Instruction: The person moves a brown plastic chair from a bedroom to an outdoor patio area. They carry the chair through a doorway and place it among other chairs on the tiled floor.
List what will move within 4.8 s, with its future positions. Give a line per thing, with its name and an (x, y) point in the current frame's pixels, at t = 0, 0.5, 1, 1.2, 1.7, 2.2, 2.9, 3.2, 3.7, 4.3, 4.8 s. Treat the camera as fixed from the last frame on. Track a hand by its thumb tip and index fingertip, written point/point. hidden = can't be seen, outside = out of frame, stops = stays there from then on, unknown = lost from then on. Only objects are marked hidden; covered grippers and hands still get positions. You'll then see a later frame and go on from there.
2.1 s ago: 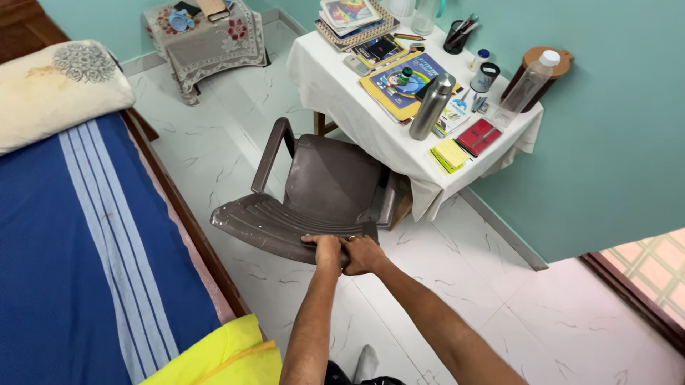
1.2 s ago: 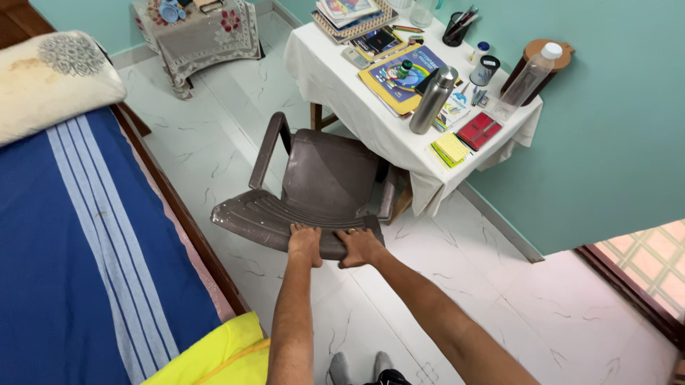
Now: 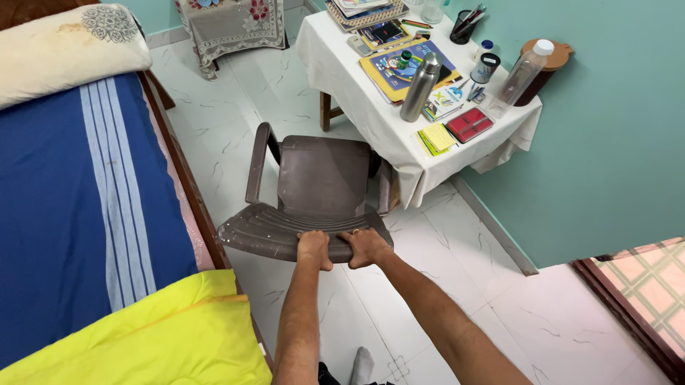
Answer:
brown plastic chair: (320, 199) (319, 208) (314, 207) (313, 213) (315, 224) (332, 245) (340, 256) (337, 255) (336, 257) (355, 282) (377, 313)
left hand: (320, 263)/(319, 241) (329, 274)/(327, 244) (310, 279)/(313, 246) (313, 281)/(311, 252) (323, 294)/(319, 266) (341, 321)/(335, 291) (353, 333)/(345, 295) (353, 332)/(345, 296) (355, 331)/(343, 297) (377, 357)/(363, 321) outside/(384, 353)
right hand: (357, 264)/(342, 234) (350, 277)/(340, 241) (349, 277)/(336, 246) (352, 279)/(339, 248) (363, 288)/(345, 258) (383, 308)/(361, 280) (390, 324)/(371, 289) (389, 320)/(374, 287) (389, 321)/(371, 289) (413, 345)/(392, 314) (438, 382)/(417, 350)

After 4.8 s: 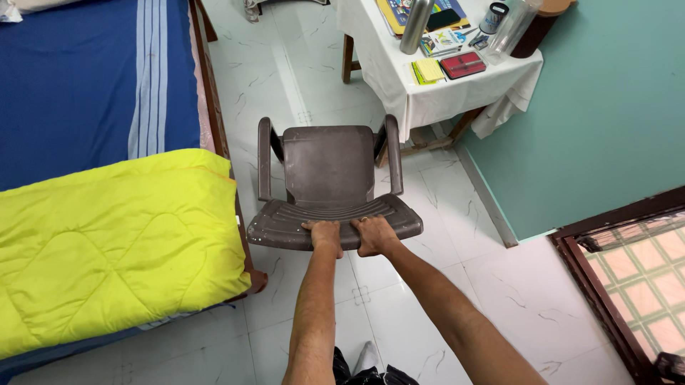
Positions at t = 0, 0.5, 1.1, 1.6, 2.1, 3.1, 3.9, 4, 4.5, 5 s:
brown plastic chair: (330, 185) (334, 203) (331, 202) (324, 212) (334, 227) (344, 236) (349, 239) (351, 240) (375, 259) (405, 287)
left hand: (334, 254)/(330, 223) (338, 275)/(334, 242) (336, 274)/(335, 243) (324, 284)/(328, 253) (324, 298)/(329, 268) (326, 314)/(333, 283) (327, 317)/(338, 286) (327, 319)/(338, 287) (342, 332)/(353, 306) (360, 357)/(377, 333)
right hand: (367, 247)/(357, 225) (364, 273)/(363, 244) (358, 251)/(374, 239) (348, 263)/(369, 253) (351, 278)/(372, 275) (354, 292)/(376, 285) (363, 297)/(380, 293) (363, 299)/(381, 295) (382, 321)/(396, 321) (403, 355)/(415, 358)

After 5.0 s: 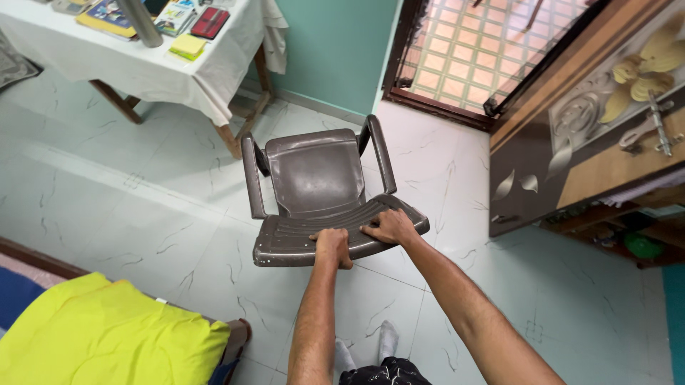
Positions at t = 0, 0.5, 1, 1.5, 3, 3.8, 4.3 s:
brown plastic chair: (322, 194) (354, 195) (385, 199) (402, 198) (446, 175) (446, 164) (434, 146)
left hand: (342, 262)/(337, 239) (363, 265)/(362, 238) (387, 269)/(389, 247) (399, 269)/(402, 246) (433, 237)/(439, 216) (413, 216)/(427, 198) (400, 194)/(411, 175)
right hand: (362, 230)/(372, 226) (389, 236)/(399, 234) (416, 245)/(425, 243) (431, 248)/(439, 246) (467, 220)/(472, 222) (453, 235)/(453, 205) (441, 209)/(435, 184)

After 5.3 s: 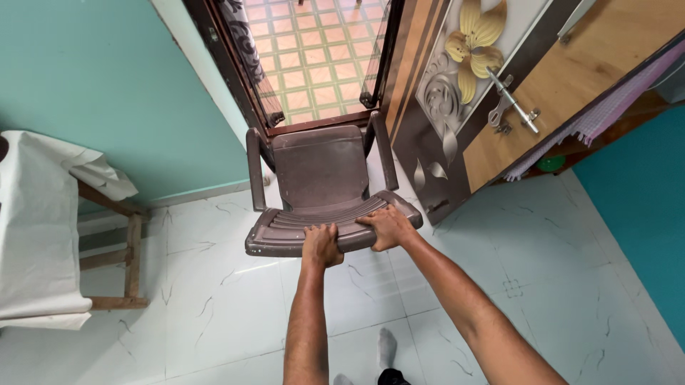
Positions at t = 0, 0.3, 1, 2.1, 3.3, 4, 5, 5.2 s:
brown plastic chair: (324, 189) (330, 172) (331, 153) (326, 138) (329, 142) (334, 148) (331, 129) (330, 134)
left hand: (333, 251)/(330, 230) (341, 233)/(336, 215) (342, 209)/(337, 194) (342, 193)/(335, 178) (353, 209)/(341, 184) (330, 233)/(329, 198) (342, 202)/(333, 173) (351, 216)/(339, 184)
right hand: (375, 247)/(358, 218) (381, 227)/(362, 202) (379, 205)/(362, 180) (377, 189)/(360, 164) (381, 203)/(363, 173) (358, 236)/(354, 199) (369, 202)/(360, 172) (377, 214)/(364, 180)

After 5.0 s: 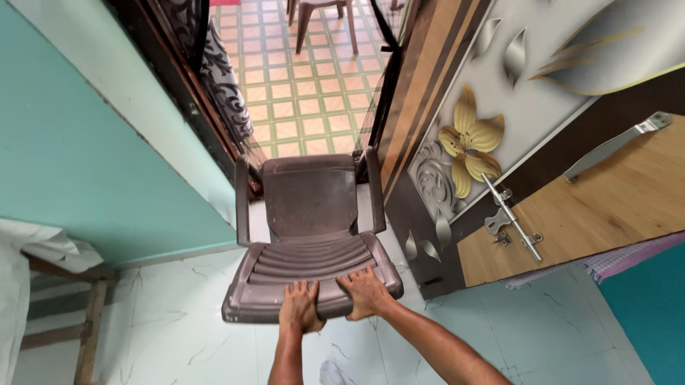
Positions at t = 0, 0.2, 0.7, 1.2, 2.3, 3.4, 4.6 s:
brown plastic chair: (311, 228) (310, 233) (305, 223) (302, 205) (301, 173) (298, 165) (285, 141)
left hand: (320, 317)/(312, 278) (329, 334)/(318, 292) (316, 323)/(309, 283) (310, 282)/(306, 249) (312, 229)/(305, 210) (311, 216)/(302, 204) (296, 177)/(292, 170)
right hand: (350, 318)/(342, 277) (359, 333)/(346, 288) (343, 325)/(337, 280) (340, 283)/(330, 245) (340, 226)/(328, 198) (336, 214)/(325, 190) (326, 174)/(321, 155)

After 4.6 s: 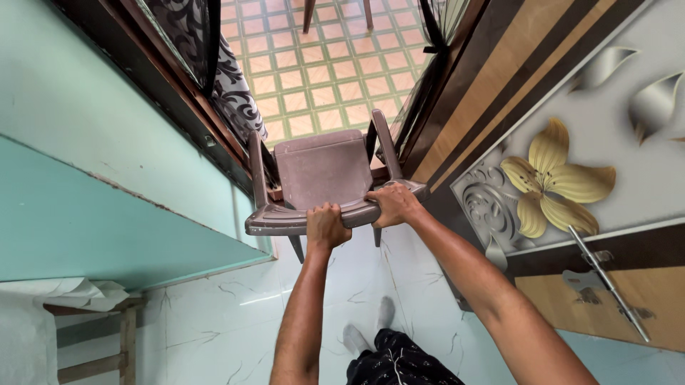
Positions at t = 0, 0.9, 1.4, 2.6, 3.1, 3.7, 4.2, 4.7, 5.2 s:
brown plastic chair: (325, 185) (336, 136) (337, 126) (322, 89) (326, 72) (325, 58) (314, 36) stops
left hand: (341, 226)/(335, 217) (342, 164)/(330, 161) (337, 168)/(328, 157) (332, 122)/(323, 112) (332, 111)/(324, 99) (331, 96)/(320, 87) (328, 73)/(318, 64) (321, 69)/(313, 60) (324, 79)/(318, 70)
right hand: (378, 225)/(368, 199) (376, 166)/(366, 146) (373, 162)/(369, 149) (361, 117)/(360, 109) (364, 97)/(360, 90) (357, 83)/(358, 77) (356, 57)/(350, 48) (347, 55)/(344, 46) (351, 68)/(348, 54)

